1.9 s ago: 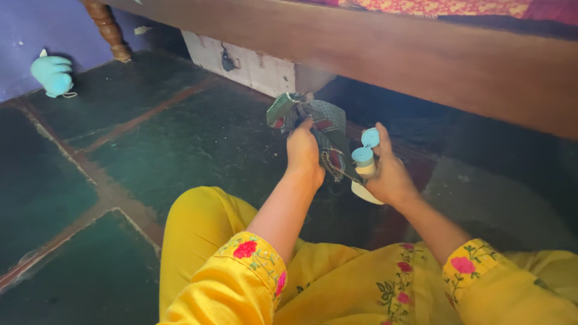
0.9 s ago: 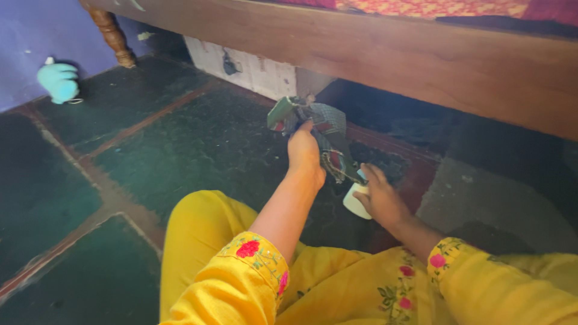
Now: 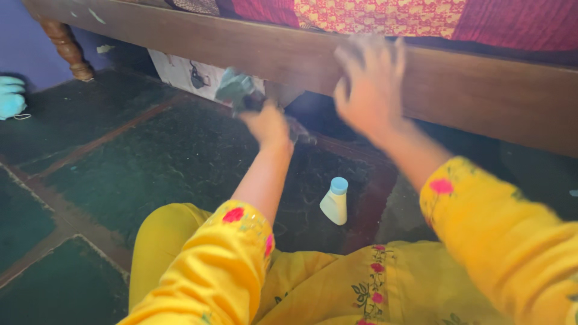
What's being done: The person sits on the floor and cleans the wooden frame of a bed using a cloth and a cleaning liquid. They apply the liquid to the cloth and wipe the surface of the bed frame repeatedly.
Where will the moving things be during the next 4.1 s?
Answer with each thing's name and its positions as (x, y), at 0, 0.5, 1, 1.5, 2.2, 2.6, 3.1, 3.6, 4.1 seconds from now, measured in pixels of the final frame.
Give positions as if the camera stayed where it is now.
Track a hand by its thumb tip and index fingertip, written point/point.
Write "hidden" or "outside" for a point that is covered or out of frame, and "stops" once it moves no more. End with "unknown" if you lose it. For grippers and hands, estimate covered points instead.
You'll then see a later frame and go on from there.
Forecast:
dark green plaid cloth: (246, 97) (332, 49) (272, 47) (432, 67) (292, 52) (236, 42) (328, 81) (252, 61) (343, 103)
left hand: (273, 100)/(251, 99) (329, 59)/(338, 32) (278, 45)/(278, 24) (475, 71)/(491, 38) (297, 65)/(312, 28) (253, 33)/(246, 14) (333, 112)/(320, 62) (275, 87)/(256, 69) (338, 99)/(340, 95)
right hand: (346, 84)/(343, 54) (379, 65)/(369, 38) (394, 49)/(380, 13) (544, 44)/(544, 16) (369, 47)/(363, 41) (358, 45)/(356, 38) (360, 44)/(360, 41) (358, 43)/(357, 37) (377, 54)/(376, 43)

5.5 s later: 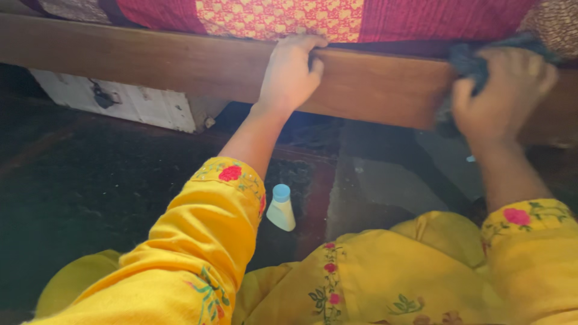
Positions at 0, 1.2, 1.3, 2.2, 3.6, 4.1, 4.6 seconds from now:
dark green plaid cloth: (483, 72) (470, 93) (465, 96) (455, 139) (288, 132) (198, 105) (219, 100)
left hand: (315, 60)/(323, 45) (319, 65)/(321, 42) (319, 67)/(322, 42) (317, 70)/(320, 41) (280, 129)/(284, 126) (177, 88)/(174, 82) (231, 99)/(203, 81)
right hand: (480, 91)/(484, 70) (409, 112)/(463, 76) (415, 136)/(444, 90) (443, 127)/(466, 118) (346, 73)/(342, 63) (399, 57)/(390, 51) (404, 57)/(397, 56)

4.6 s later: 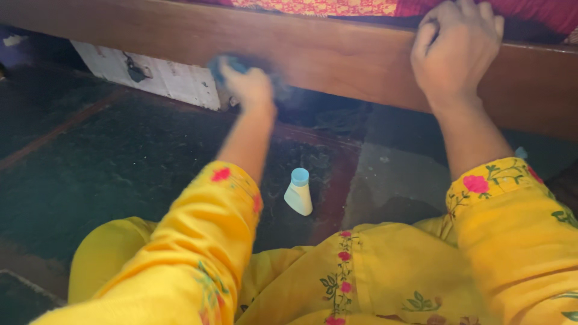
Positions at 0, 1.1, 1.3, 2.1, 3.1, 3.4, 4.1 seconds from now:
dark green plaid cloth: (240, 77) (206, 27) (254, 41) (215, 29) (284, 60) (293, 17) (364, 26)
left hand: (253, 76)/(225, 57) (252, 66)/(229, 6) (302, 85)/(280, 33) (254, 63)/(228, 5) (309, 104)/(309, 47) (304, 77)/(326, 17) (342, 81)/(395, 37)

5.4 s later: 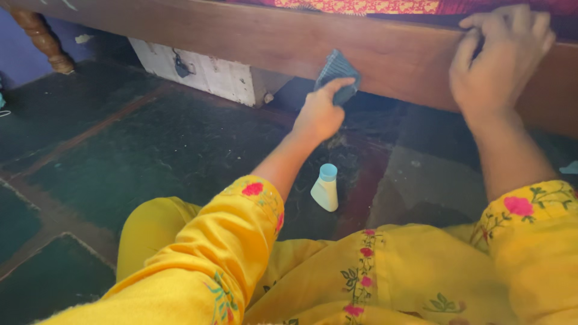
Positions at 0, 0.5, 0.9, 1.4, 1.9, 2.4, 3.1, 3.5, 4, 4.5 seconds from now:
dark green plaid cloth: (338, 77) (373, 75) (389, 74) (439, 33) (429, 31) (472, 38) (474, 37) (476, 42) (483, 49) (446, 110)
left hand: (336, 108)/(348, 78) (352, 78)/(368, 69) (378, 76)/(360, 34) (353, 65)/(362, 19) (357, 58)/(358, 14) (356, 58)/(357, 17) (363, 61)/(357, 12) (364, 66)/(358, 9) (366, 64)/(362, 7) (367, 71)/(359, 6)
right hand: (477, 50)/(469, 37) (377, 70)/(411, 14) (397, 77)/(409, 31) (387, 58)/(401, 33) (382, 45)/(396, 22) (424, 57)/(441, 32) (418, 66)/(439, 31) (416, 70)/(439, 38) (432, 94)/(444, 55) (413, 137)/(418, 98)

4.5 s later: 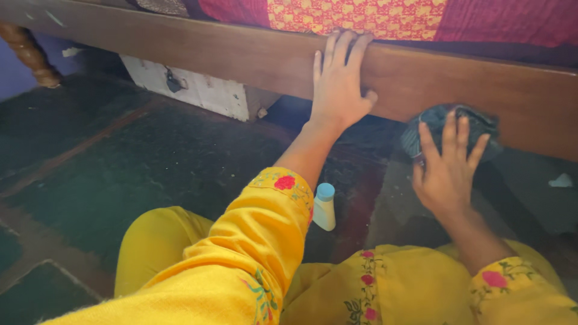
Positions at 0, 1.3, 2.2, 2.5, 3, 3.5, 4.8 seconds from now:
dark green plaid cloth: (450, 134) (489, 73) (448, 72) (531, 79) outside outside (574, 106)
left hand: (371, 95)/(365, 33) (360, 91)/(364, 35) (358, 83)/(367, 39) (360, 81)/(368, 38) (365, 85)/(371, 41) stops
right hand: (417, 160)/(421, 121) (475, 103)/(479, 67) (412, 86)/(437, 48) (499, 101)/(532, 67) outside outside (512, 132)/outside

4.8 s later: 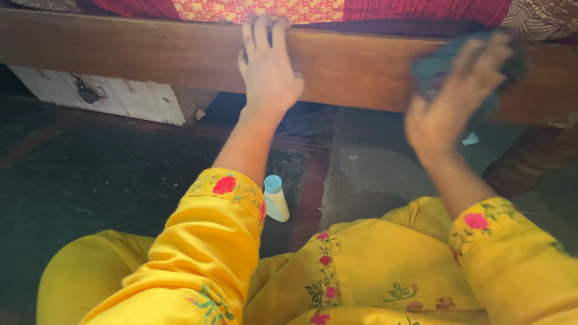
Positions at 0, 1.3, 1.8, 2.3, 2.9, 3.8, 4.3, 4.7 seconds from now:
dark green plaid cloth: (468, 70) (325, 53) (350, 103) (337, 52) (337, 57) (342, 63) (345, 56) (344, 105)
left hand: (292, 75)/(284, 22) (296, 72)/(278, 23) (278, 72)/(283, 24) (283, 80)/(284, 25) (291, 88)/(286, 26) (291, 73)/(288, 27) (290, 95)/(283, 23) (293, 95)/(284, 24)
right hand: (426, 100)/(475, 51) (297, 75)/(299, 28) (333, 135)/(322, 94) (314, 74)/(313, 30) (308, 85)/(312, 38) (323, 97)/(316, 48) (321, 88)/(320, 37) (329, 132)/(321, 86)

